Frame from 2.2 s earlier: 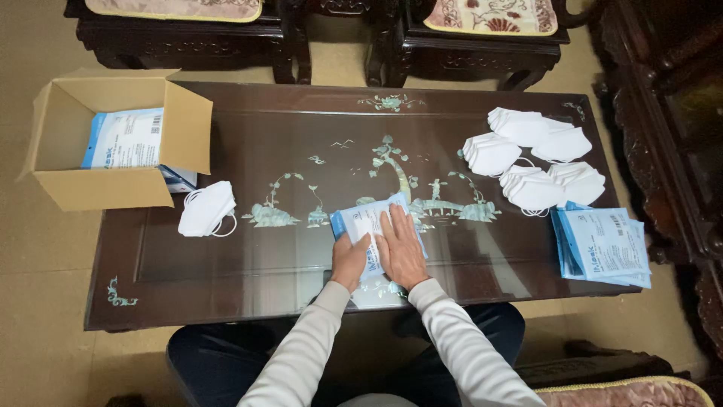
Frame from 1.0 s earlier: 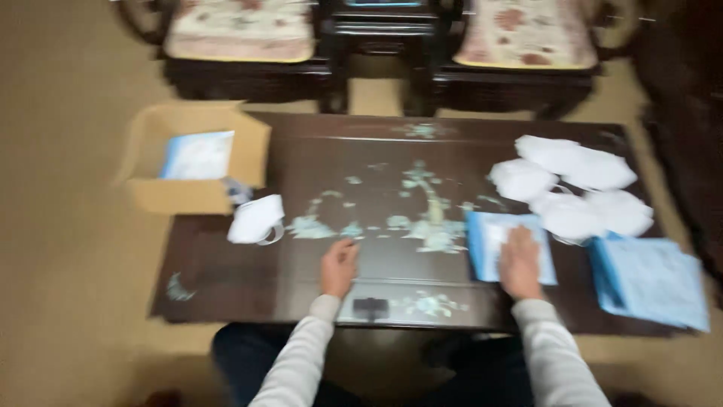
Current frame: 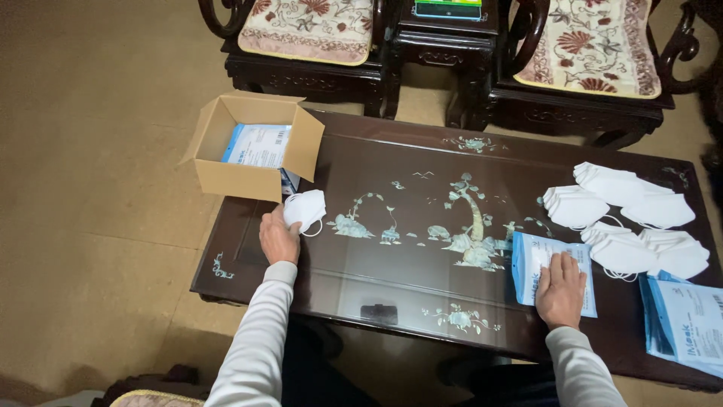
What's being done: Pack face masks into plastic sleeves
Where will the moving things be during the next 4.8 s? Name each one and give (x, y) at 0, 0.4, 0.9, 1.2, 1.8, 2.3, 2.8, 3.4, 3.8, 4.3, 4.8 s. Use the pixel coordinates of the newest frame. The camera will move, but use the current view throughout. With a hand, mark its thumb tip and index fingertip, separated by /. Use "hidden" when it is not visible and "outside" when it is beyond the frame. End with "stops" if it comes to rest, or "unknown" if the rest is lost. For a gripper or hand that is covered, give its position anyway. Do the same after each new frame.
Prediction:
blue and clear plastic sleeve: (555, 274) (555, 274) (555, 274) (555, 274) (555, 274) (555, 274) (555, 274) (552, 273) (503, 264) (453, 261) (451, 258)
white folded face mask: (304, 209) (372, 234) (419, 243) (427, 248) (426, 242) (424, 264) (419, 253) (419, 255) (445, 267) (420, 256) hidden
left hand: (299, 225)/(281, 208) (359, 241)/(353, 236) (405, 249)/(406, 249) (410, 248)/(413, 247) (423, 253)/(420, 251) (416, 255)/(420, 251) (420, 248)/(412, 249) (420, 250)/(416, 249) (447, 262)/(442, 261) (413, 252)/(416, 256) (455, 256)/(446, 255)
right hand: (544, 267)/(554, 253) (544, 270)/(555, 256) (545, 266)/(568, 252) (460, 251)/(460, 245) (433, 253)/(432, 255) (434, 260)/(435, 253) (484, 252)/(488, 246) (518, 272)/(527, 270) (491, 269)/(492, 266) (449, 262)/(458, 251) (453, 263)/(467, 240)

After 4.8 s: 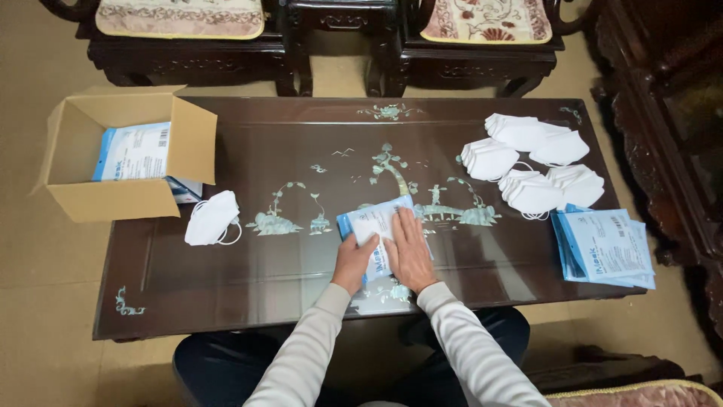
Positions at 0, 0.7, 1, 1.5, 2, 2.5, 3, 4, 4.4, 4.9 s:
blue and clear plastic sleeve: (382, 236) (383, 235) (383, 239) (459, 227) (471, 226) stops
white folded face mask: (211, 218) (211, 218) (211, 218) (211, 218) (211, 218) (211, 216) (322, 231) (359, 223) (353, 225) (357, 240)
left hand: (385, 233)/(378, 233) (374, 237)/(370, 237) (371, 239)/(368, 238) (320, 242)/(319, 237) (214, 229)/(204, 224) (213, 235)/(196, 233) (317, 244)/(300, 235) (344, 229)/(346, 231) (349, 232)/(349, 235) (350, 248)/(353, 238)
right hand: (385, 240)/(394, 215) (381, 243)/(384, 218) (377, 244)/(383, 219) (456, 228)/(463, 209) (463, 226)/(473, 207) (462, 223)/(472, 206) (462, 225)/(473, 207) (360, 232)/(361, 235) (361, 233)/(363, 239) (372, 230)/(361, 230)

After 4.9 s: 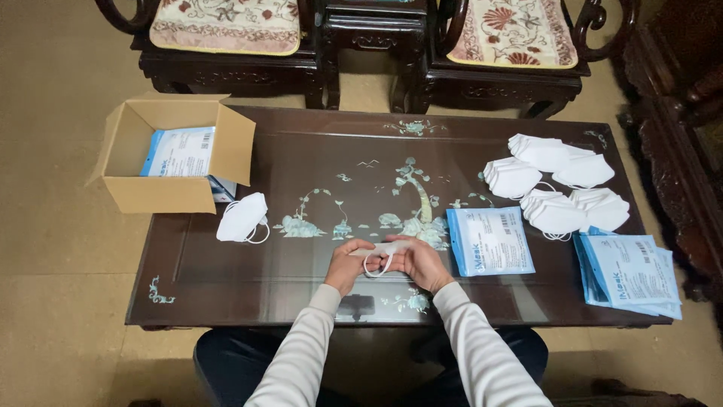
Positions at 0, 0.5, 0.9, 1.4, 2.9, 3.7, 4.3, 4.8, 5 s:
blue and clear plastic sleeve: (490, 241) (490, 241) (490, 239) (457, 243) (396, 249) (396, 251) (456, 246) (484, 257) (501, 253)
white folded face mask: (378, 248) (375, 248) (375, 249) (396, 262) hidden hidden hidden hidden hidden
left hand: (371, 256)/(374, 247) (377, 241)/(367, 241) (375, 243)/(368, 242) (396, 249)/(392, 249) (390, 250)/(383, 251) (394, 245)/(390, 248) unknown
right hand: (394, 239)/(383, 239) (387, 246)/(396, 238) (455, 246)/(475, 232) (446, 247)/(447, 248) (393, 251)/(402, 226) (391, 252)/(398, 227) (446, 250)/(459, 233) (479, 257)/(492, 240) (494, 260)/(503, 240)

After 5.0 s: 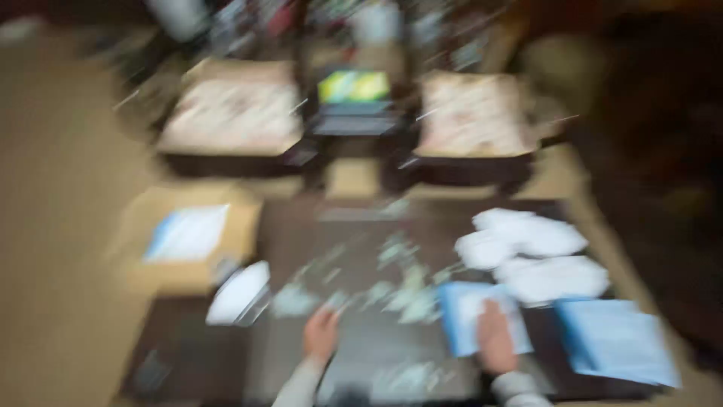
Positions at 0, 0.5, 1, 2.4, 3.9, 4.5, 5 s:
blue and clear plastic sleeve: (483, 318) (479, 324) (479, 324) (479, 324) (477, 322) (414, 323) (396, 319)
white folded face mask: (238, 293) (238, 293) (233, 302) (361, 313) (355, 331) (380, 334) hidden
left hand: (338, 313)/(341, 312) (221, 326)/(201, 317) (221, 325)/(208, 319) (359, 325)/(357, 327) (356, 322)/(354, 320) (376, 331)/(370, 328) unknown
right hand: (478, 325)/(484, 304) (470, 326)/(476, 310) (470, 324)/(476, 306) (365, 325)/(365, 327) (448, 327)/(457, 320) (401, 329)/(403, 330) unknown

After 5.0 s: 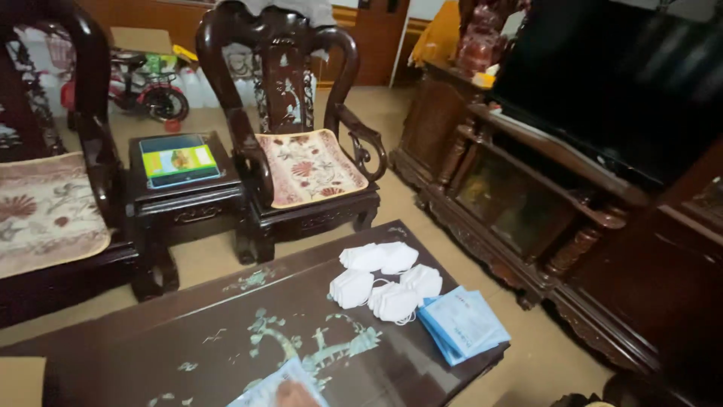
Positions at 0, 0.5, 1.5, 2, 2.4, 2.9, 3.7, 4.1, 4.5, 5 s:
blue and clear plastic sleeve: (290, 387) (274, 391) outside (313, 380) (367, 344) stops
white folded face mask: outside outside outside outside outside outside outside (244, 403) (246, 396) outside

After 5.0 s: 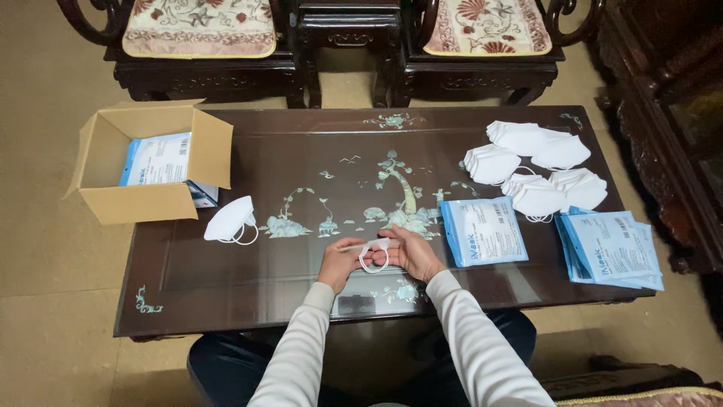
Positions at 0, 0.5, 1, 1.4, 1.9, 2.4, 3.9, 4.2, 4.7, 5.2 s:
blue and clear plastic sleeve: (483, 232) (483, 232) (485, 230) (466, 222) (386, 227) (377, 233) (459, 223) stops
white folded face mask: (373, 244) (362, 238) (363, 241) (364, 242) (358, 232) hidden hidden hidden hidden hidden
white folded face mask: (229, 218) (229, 218) (229, 218) (229, 218) (229, 218) (229, 218) (229, 218) (234, 216) (257, 216) (361, 235)
left hand: (367, 249)/(364, 240) (364, 232)/(362, 234) (363, 235)/(360, 234) (363, 235)/(362, 232) (361, 234)/(358, 233) (371, 224)/(366, 228) (308, 228)/(305, 226) (231, 230)/(208, 222) (253, 222)/(248, 221) (354, 240)/(351, 236)
right hand: (391, 226)/(377, 232) (378, 235)/(384, 228) (448, 236)/(467, 223) (454, 228)/(458, 221) (372, 235)/(378, 234) (374, 235)/(381, 212) (454, 222)/(462, 203) (451, 223)/(461, 205) (451, 222)/(461, 205) (384, 226)/(387, 211)

